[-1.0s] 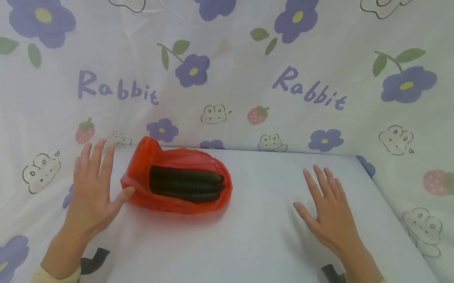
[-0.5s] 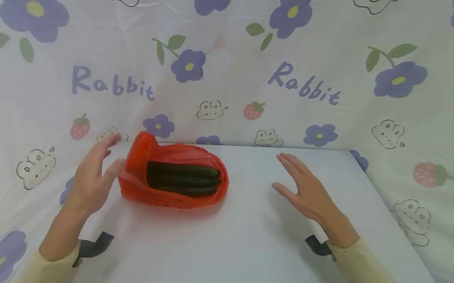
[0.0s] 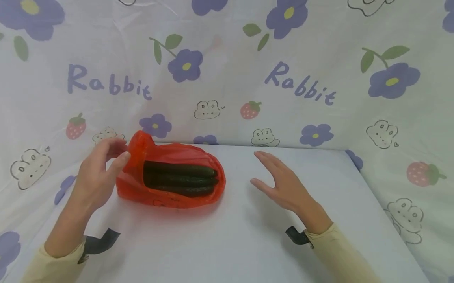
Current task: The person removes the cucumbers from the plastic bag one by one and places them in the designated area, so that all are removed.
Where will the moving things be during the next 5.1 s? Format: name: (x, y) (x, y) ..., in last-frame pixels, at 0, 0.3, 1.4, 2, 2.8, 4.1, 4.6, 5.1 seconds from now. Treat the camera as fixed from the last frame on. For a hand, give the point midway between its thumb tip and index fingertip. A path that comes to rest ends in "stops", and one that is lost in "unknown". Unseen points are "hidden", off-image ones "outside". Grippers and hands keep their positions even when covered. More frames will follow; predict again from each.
left hand: (142, 146) (149, 148) (161, 156) (159, 153) stops
right hand: (255, 164) (245, 164) (224, 164) (207, 163) (196, 166) (187, 167) (187, 167) (191, 163)

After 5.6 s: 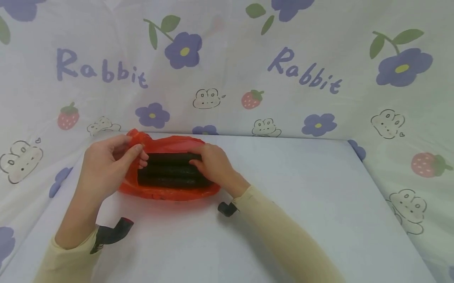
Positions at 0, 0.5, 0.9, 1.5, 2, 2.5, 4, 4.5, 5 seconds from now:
slim dark green cucumber: (178, 158) (179, 156) (182, 155) (186, 153) (192, 153) (198, 152) (229, 145) (242, 145) (251, 146)
right hand: (195, 156) (203, 153) (208, 152) (213, 152) (217, 153) (223, 152) (250, 145) (261, 145) (268, 146)

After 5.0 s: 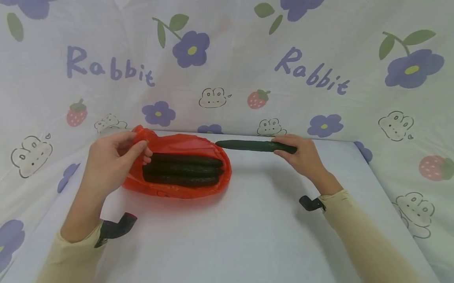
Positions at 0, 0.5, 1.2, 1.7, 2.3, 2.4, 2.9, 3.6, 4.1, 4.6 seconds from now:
slim dark green cucumber: (256, 145) (264, 147) (272, 151) (274, 158) (277, 159) (277, 159) (279, 160) (280, 160) stops
right hand: (273, 146) (279, 148) (286, 152) (288, 158) (291, 158) (291, 158) (291, 158) (291, 158) (294, 154) (289, 148)

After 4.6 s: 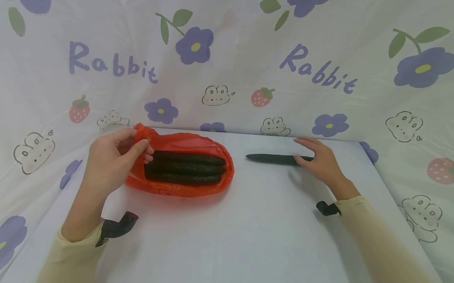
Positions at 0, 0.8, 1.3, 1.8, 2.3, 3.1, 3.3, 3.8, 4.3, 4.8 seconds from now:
right hand: (293, 148) (270, 144) (252, 145) (239, 146) (226, 150) (212, 156) (208, 158) (201, 162) (200, 165) (198, 166)

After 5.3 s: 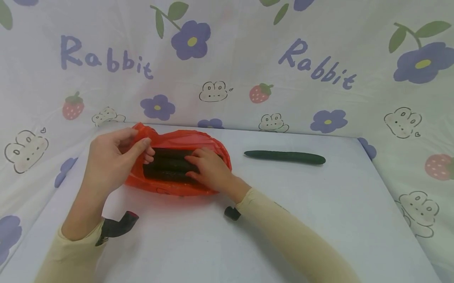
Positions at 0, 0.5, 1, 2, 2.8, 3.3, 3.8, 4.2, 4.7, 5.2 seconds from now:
long curved dark green cucumber: (180, 165) (179, 165) (178, 164) (175, 160) (178, 157) (181, 156) (187, 157) (197, 155) (203, 154) (214, 153)
right hand: (194, 165) (193, 166) (193, 161) (197, 156) (207, 152) (212, 151) (221, 152) (231, 152) (237, 152) (246, 152)

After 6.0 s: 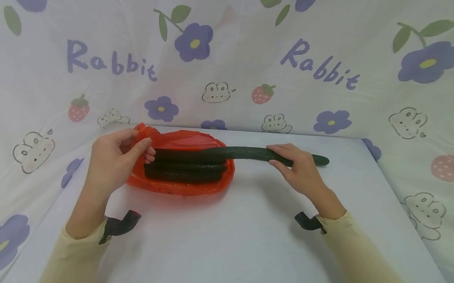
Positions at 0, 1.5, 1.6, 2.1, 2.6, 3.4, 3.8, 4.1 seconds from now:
long curved dark green cucumber: (241, 153) (286, 153) (289, 153) (299, 158) (298, 166) (294, 175) (292, 173) (291, 171)
right hand: (269, 154) (307, 156) (310, 157) (317, 162) (315, 170) (311, 177) (310, 174) (307, 173)

